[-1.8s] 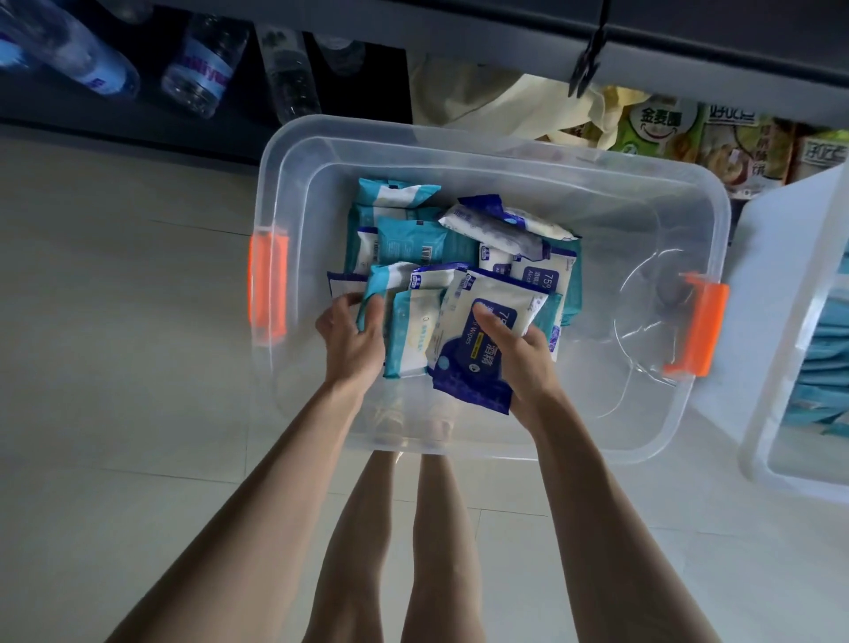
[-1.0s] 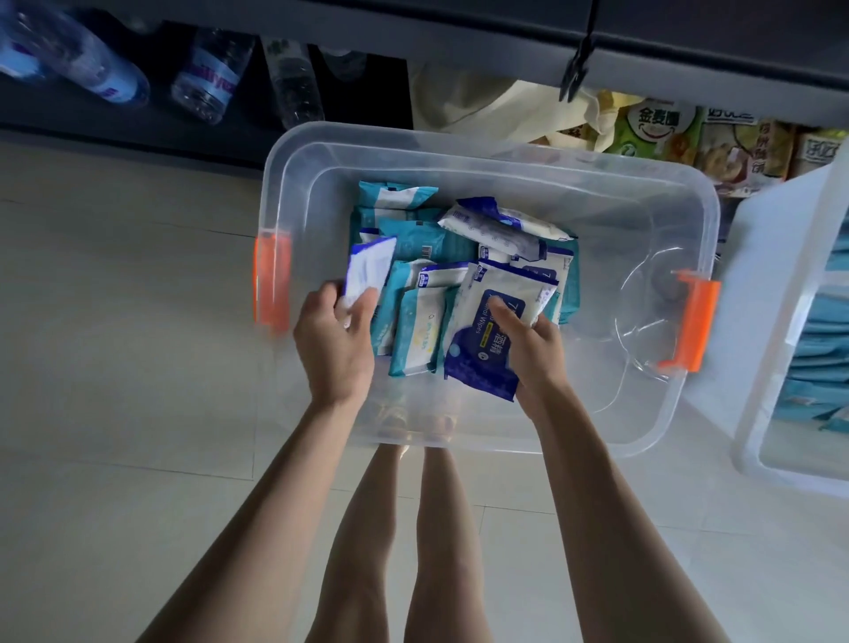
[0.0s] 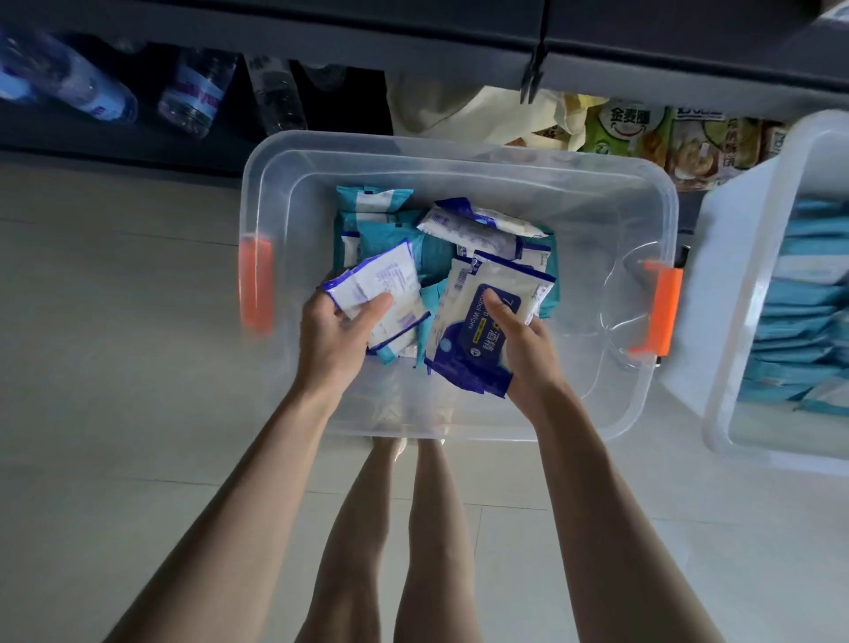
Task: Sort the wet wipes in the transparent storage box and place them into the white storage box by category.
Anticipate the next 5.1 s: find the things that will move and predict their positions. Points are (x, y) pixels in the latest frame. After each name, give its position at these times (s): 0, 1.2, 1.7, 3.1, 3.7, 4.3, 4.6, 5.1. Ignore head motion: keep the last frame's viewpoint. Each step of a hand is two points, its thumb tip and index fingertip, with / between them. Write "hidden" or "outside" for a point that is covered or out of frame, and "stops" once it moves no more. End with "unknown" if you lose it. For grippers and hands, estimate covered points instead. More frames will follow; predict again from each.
bunch of navy and white alcohol wipe packs: (484, 323) hidden hidden outside outside outside stops
bunch of white and blue alcohol wipe packs: (379, 294) hidden hidden outside outside outside stops

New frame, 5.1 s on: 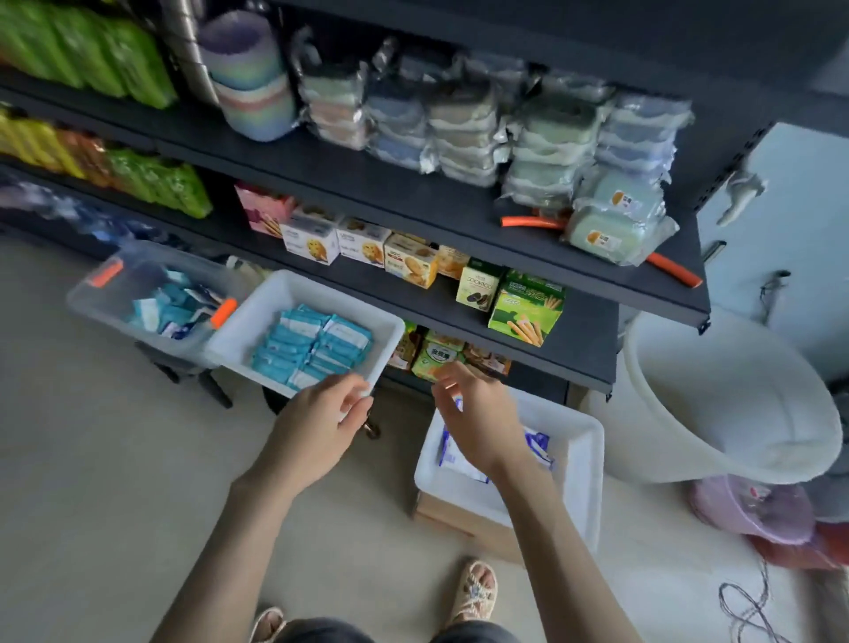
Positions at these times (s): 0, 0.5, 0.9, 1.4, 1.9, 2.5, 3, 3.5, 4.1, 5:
bunch of white navy-edged wipe packs: hidden (216, 302) (216, 302) (216, 302) (216, 302) (211, 302) (182, 321) (209, 344) (212, 337) (201, 331)
bunch of blue and white 75% alcohol wipe packs: hidden hidden hidden hidden (162, 306) (162, 306) (175, 313) (187, 319) (185, 320) (159, 304)
left hand: (369, 398)/(366, 389) (8, 423)/(22, 417) outside/(1, 280) (68, 238)/(73, 237) (170, 276)/(174, 277) (199, 291)/(193, 286) (182, 298)/(180, 305) (179, 328)/(182, 321) (196, 317)/(197, 320) (161, 306)/(160, 301)
right hand: (440, 383)/(434, 379) (97, 418)/(95, 416) (72, 276)/(73, 275) (111, 246)/(114, 246) (190, 284)/(202, 283) (209, 301)/(206, 304) (169, 311)/(183, 316) (193, 332)/(206, 337) (199, 326)/(212, 326) (193, 319)/(203, 322)

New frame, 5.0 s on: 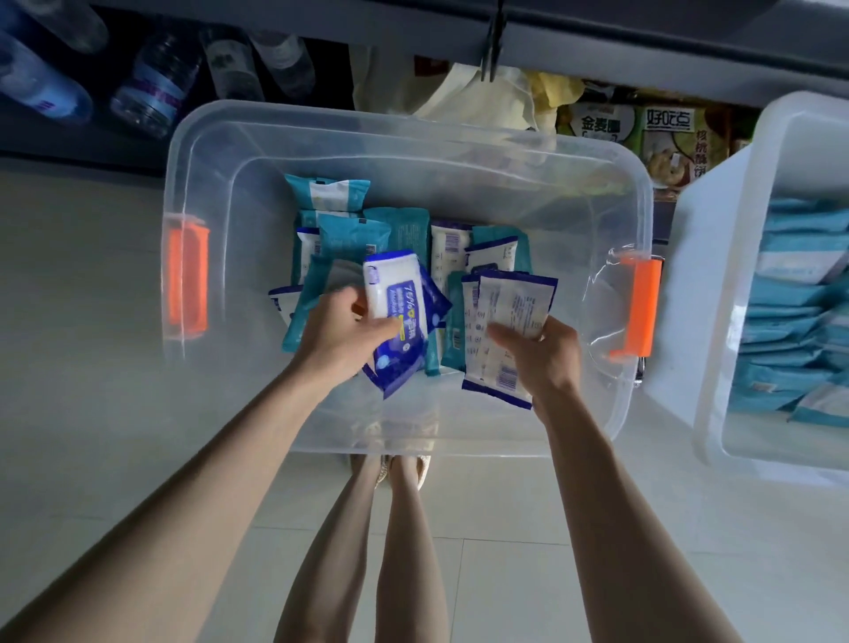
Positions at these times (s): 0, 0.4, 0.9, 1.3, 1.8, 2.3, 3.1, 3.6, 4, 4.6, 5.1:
bunch of white navy-edged wipe packs: (508, 337) (575, 381) hidden hidden hidden outside outside outside stops
bunch of blue and white 75% alcohol wipe packs: (401, 320) (398, 363) hidden hidden hidden outside outside outside stops
left hand: (402, 321)/(397, 309) (398, 411)/(402, 338) unknown
right hand: (489, 321)/(499, 312) (560, 375)/(547, 331) unknown

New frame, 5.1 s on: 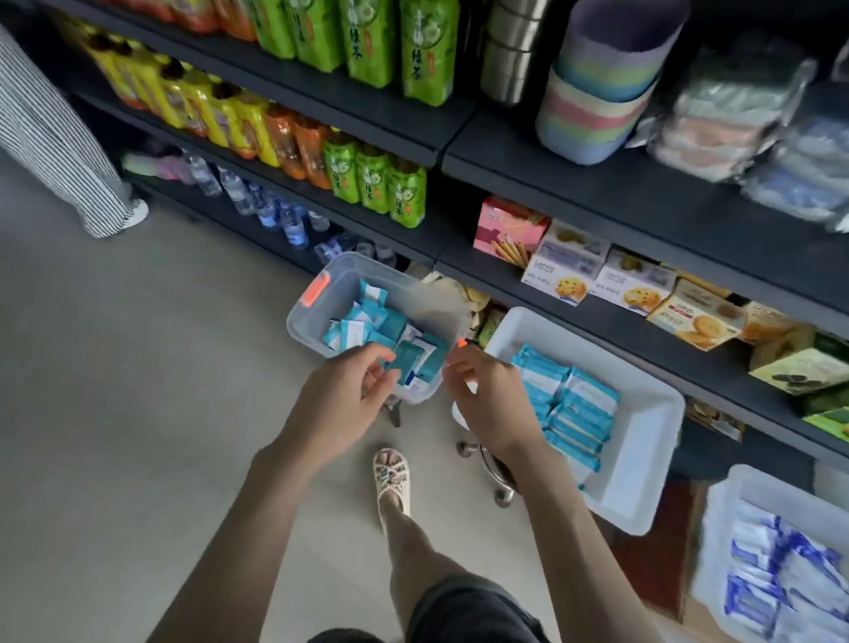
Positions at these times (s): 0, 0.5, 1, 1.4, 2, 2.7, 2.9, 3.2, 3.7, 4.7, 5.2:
bunch of teal and white wipe packs: (350, 331) (350, 331) (350, 331) (355, 338) (364, 335) (360, 339) (359, 323) (356, 282) (448, 382) (554, 366) (551, 366)
bunch of teal wipe packs: (403, 359) (403, 359) (403, 359) (399, 362) (398, 366) (397, 363) (400, 346) (395, 307) (498, 411) (594, 390) (596, 385)
left hand: (397, 371)/(393, 360) (321, 284)/(321, 283) (337, 324)/(332, 317) (357, 340)/(345, 327) (365, 330)/(358, 328) (362, 335)/(356, 323) (360, 317)/(358, 309) (359, 275)/(363, 265) (467, 348)/(465, 351) (560, 361)/(563, 350) (548, 368)/(559, 346)
right hand: (451, 366)/(444, 359) (373, 292)/(372, 292) (368, 330)/(374, 331) (367, 347)/(384, 356) (395, 356)/(409, 366) (397, 352)/(415, 358) (398, 341)/(406, 340) (394, 300)/(401, 297) (520, 386)/(520, 385) (600, 388)/(604, 369) (587, 386)/(594, 365)

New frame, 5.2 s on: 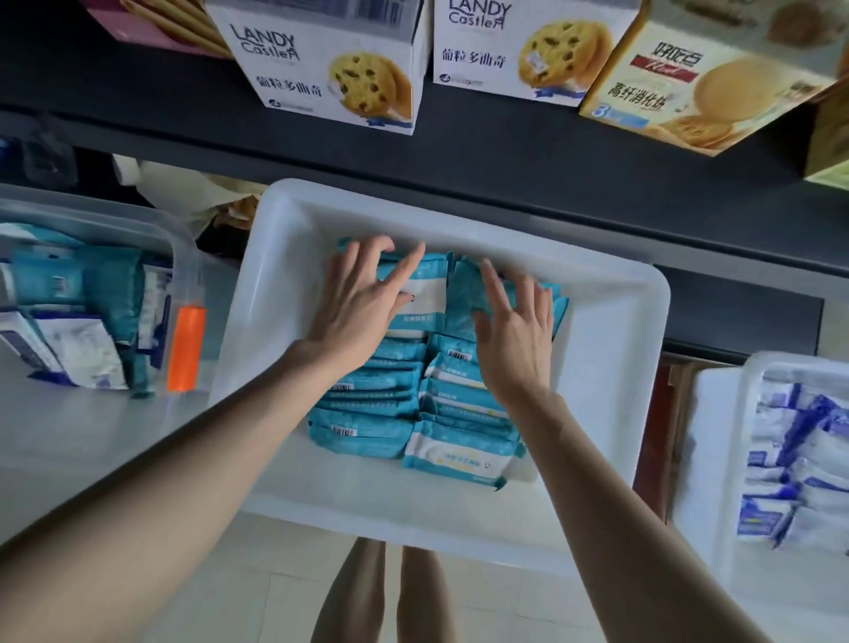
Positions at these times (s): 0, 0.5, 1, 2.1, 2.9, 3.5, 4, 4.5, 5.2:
bunch of teal and white wipe packs: (405, 289) (387, 295) stops
bunch of blue and white 75% alcohol wipe packs: (60, 347) (60, 347) (60, 347) (100, 352) (125, 356) (100, 354) (79, 348) (34, 345) hidden
bunch of navy and white alcohol wipe packs: (157, 312) (157, 312) (157, 312) (164, 324) (153, 317) (147, 322) (150, 326) (115, 341) hidden
left hand: (397, 299)/(406, 246) (359, 282)/(365, 254) outside (55, 339)/(19, 333) (88, 348)/(79, 351) (69, 345)/(75, 346) (56, 338)/(59, 329) (5, 326)/(16, 321) unknown
right hand: (480, 311)/(487, 262) (453, 297)/(449, 262) (55, 357)/(66, 352) (151, 325)/(190, 325) (138, 318)/(170, 305) (141, 315)/(153, 312) (148, 317)/(160, 320) (110, 334)/(118, 329) unknown

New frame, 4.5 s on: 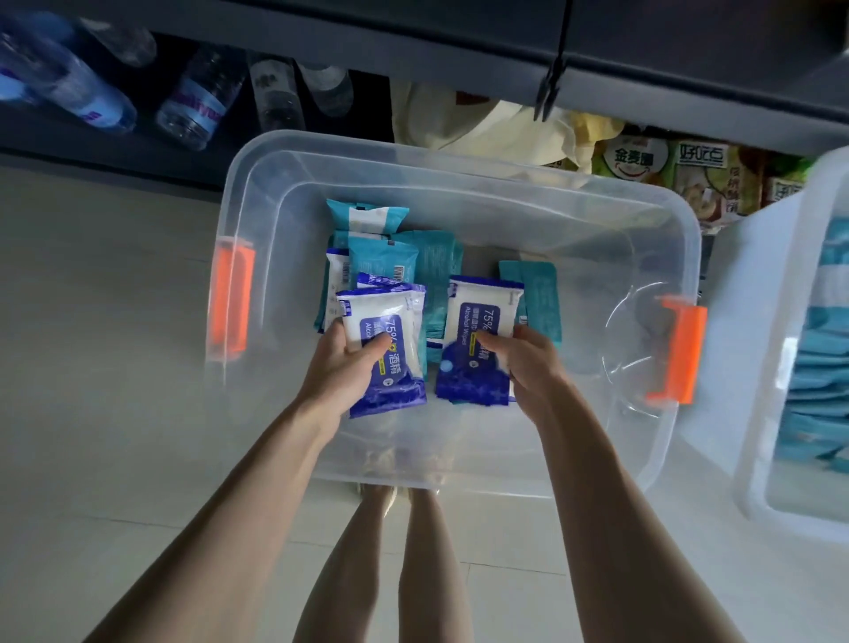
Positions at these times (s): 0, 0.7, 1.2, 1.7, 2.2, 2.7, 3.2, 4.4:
bunch of blue and white 75% alcohol wipe packs: (385, 349) hidden hidden hidden hidden outside outside hidden
bunch of navy and white alcohol wipe packs: (479, 341) hidden hidden hidden hidden outside outside hidden

